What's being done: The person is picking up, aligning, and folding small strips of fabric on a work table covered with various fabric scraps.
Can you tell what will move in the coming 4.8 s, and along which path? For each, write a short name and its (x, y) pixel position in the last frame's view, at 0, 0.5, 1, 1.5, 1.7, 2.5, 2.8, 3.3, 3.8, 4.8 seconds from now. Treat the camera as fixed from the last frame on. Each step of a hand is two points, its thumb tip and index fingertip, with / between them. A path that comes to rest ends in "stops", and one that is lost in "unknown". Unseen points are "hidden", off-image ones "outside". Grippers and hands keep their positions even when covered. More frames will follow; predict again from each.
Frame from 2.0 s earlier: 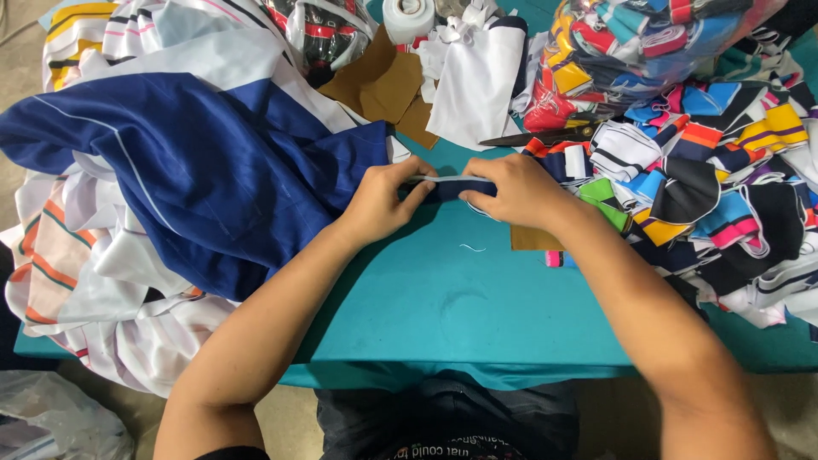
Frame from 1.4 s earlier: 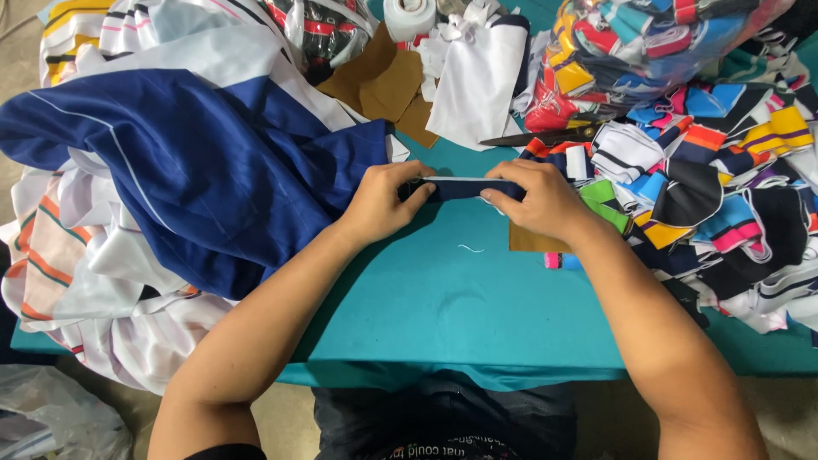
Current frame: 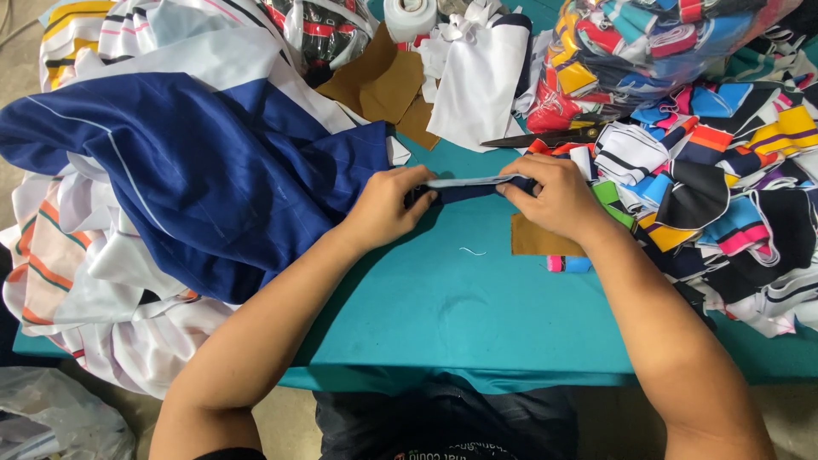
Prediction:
navy fabric strip with white edge: (468, 188) (482, 185) (452, 210) (446, 202) (458, 210) (463, 200) (473, 204) (493, 193) (479, 194) (479, 187)
left hand: (430, 195)/(436, 187) (446, 210)/(450, 206) (448, 202)/(453, 212) (452, 208)/(453, 210) (453, 214)/(460, 211) (446, 209)/(448, 201) (462, 214)/(460, 203) (490, 188)/(477, 190) (469, 189)/(478, 180) (460, 178)/(475, 182)
right hand: (508, 186)/(499, 179) (520, 160)/(522, 160) (462, 202)/(468, 192) (471, 202)/(461, 192) (468, 213)/(456, 183) (482, 196)/(475, 191) (484, 195)/(479, 187) (491, 176)/(500, 164) (485, 194)/(483, 178) (488, 180)/(486, 173)

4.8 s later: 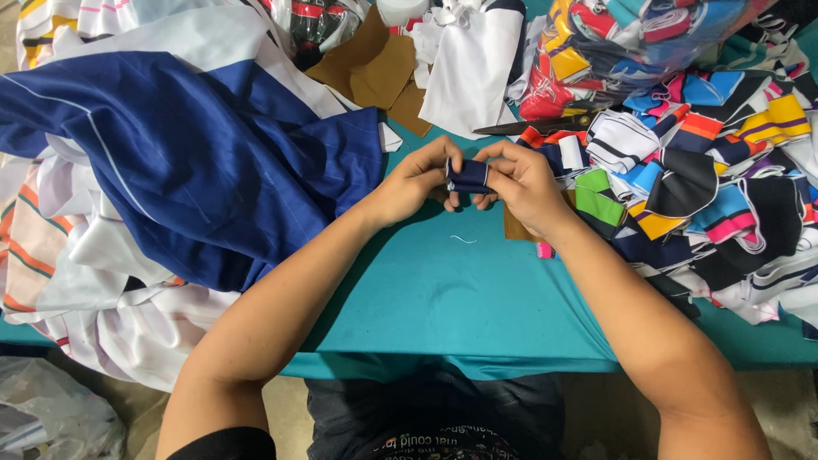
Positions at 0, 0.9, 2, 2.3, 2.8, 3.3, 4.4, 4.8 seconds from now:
right hand: (477, 170)/(475, 163) (487, 178)/(472, 164) (478, 164)/(470, 174) stops

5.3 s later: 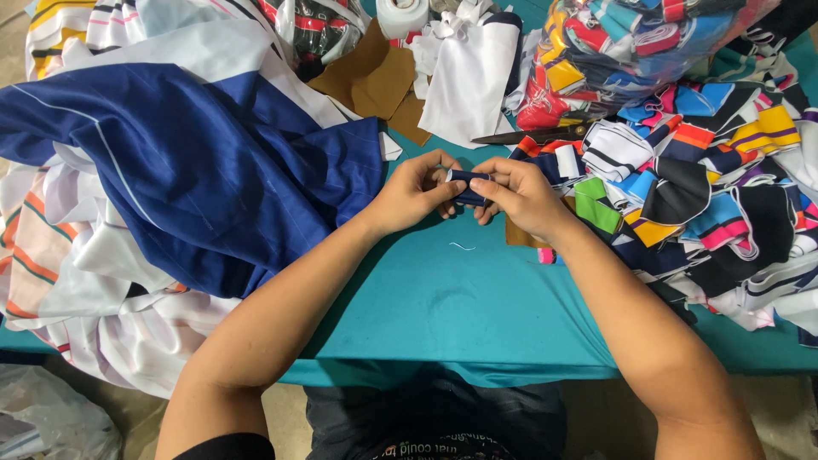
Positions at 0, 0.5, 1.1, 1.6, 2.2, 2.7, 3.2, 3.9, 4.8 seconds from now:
navy fabric strip with white edge: (469, 187) (468, 185) (510, 148) (531, 134) (506, 151) hidden hidden hidden hidden
left hand: (458, 186)/(465, 178) (457, 183)/(464, 176) (460, 175)/(469, 176) (495, 157)/(492, 155) (498, 155)/(495, 143) (495, 156)/(496, 145) (488, 158)/(494, 159) (545, 212)/(553, 181) (522, 202)/(532, 186)
right hand: (474, 184)/(467, 182) (486, 163)/(479, 146) (520, 146)/(521, 137) (536, 132)/(539, 123) (510, 154)/(507, 145) (788, 46)/(758, 73) (612, 168)/(618, 118) (624, 161)/(619, 137) (637, 144)/(643, 119)

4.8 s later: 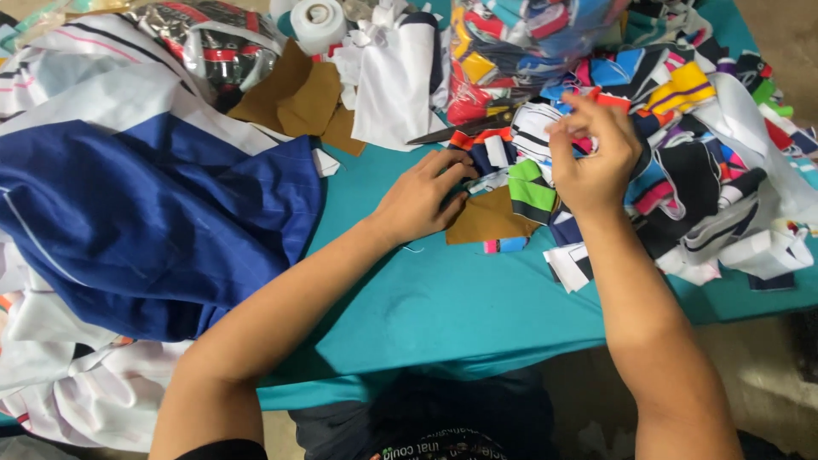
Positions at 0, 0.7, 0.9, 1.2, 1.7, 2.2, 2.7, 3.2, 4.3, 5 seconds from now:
white fabric strip with black stripes: (536, 134) (534, 146) (475, 160) (379, 198) (371, 206) (385, 188) (395, 184) (390, 181) (382, 202) (425, 184)
left hand: (465, 194)/(472, 177) (519, 160)/(518, 149) (455, 157)/(452, 159) (388, 180)/(380, 188) (388, 172)/(385, 187) (387, 166)/(380, 161) (392, 190)/(402, 167) (385, 192)/(386, 196) (376, 174)/(379, 159) (421, 222)/(418, 236)
right hand: (559, 122)/(558, 97) (590, 113)/(586, 103) (583, 115)/(574, 110) (551, 120)/(538, 120) (389, 179)/(389, 179) (432, 162)/(411, 161) (447, 147)/(420, 143) (459, 132)/(442, 121) (414, 206)/(394, 146) (453, 156)/(443, 132)

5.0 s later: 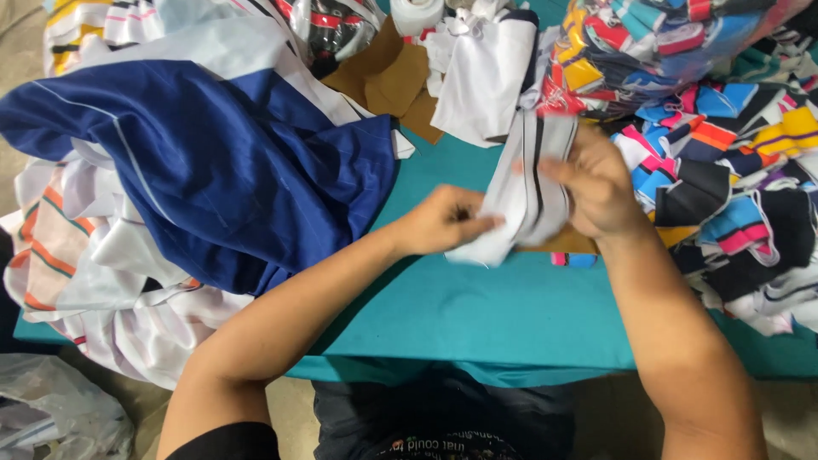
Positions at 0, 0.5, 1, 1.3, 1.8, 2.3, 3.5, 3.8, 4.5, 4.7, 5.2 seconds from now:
white fabric strip with black stripes: (527, 185) (493, 179) (489, 175) (463, 187) (458, 175) (468, 165) (487, 197) (468, 185) (481, 214) stops
left hand: (494, 222)/(487, 236) (498, 197)/(494, 210) (468, 183)/(487, 192) (471, 156)/(470, 159) (464, 166)/(450, 119) (424, 126)/(423, 160) (475, 198)/(483, 186) (442, 164)/(440, 159) (482, 206)/(485, 204) stops
right hand: (541, 161)/(535, 136) (510, 164)/(504, 96) (506, 153)/(495, 101) (475, 203)/(475, 167) (463, 205)/(461, 200) (490, 167)/(489, 174) (490, 181)/(485, 187) (486, 180)/(483, 178) (553, 227)/(548, 198) (587, 229)/(596, 173) (550, 215)/(524, 194)

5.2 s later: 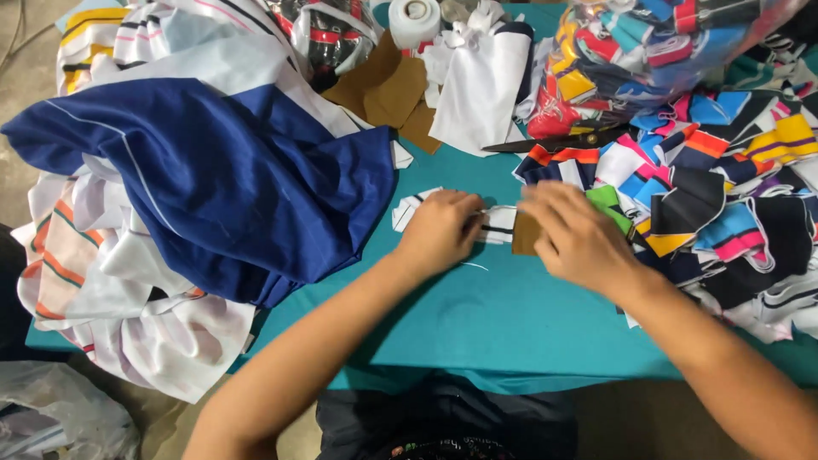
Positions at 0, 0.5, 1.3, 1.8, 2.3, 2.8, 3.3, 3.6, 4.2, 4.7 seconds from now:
white fabric strip with black stripes: (486, 224) (490, 229) (450, 216) (450, 216) (450, 216) (450, 216) (462, 236) (470, 238) stops
left hand: (481, 218)/(481, 214) (486, 221)/(489, 215) (480, 255)/(484, 257) (462, 396)/(477, 407) (469, 284)/(474, 291) (491, 198)/(474, 214) (453, 181)/(434, 212) (479, 206)/(478, 212) (472, 223)/(485, 215) (479, 207)/(484, 203)
right hand: (549, 227)/(523, 205) (594, 259)/(626, 266) (490, 213)/(488, 190) (493, 223)/(489, 198) (576, 341)/(580, 278) (525, 179)/(502, 157) (508, 227)/(497, 203) (535, 191)/(510, 155) (523, 189)/(504, 149) (521, 194)/(493, 175)

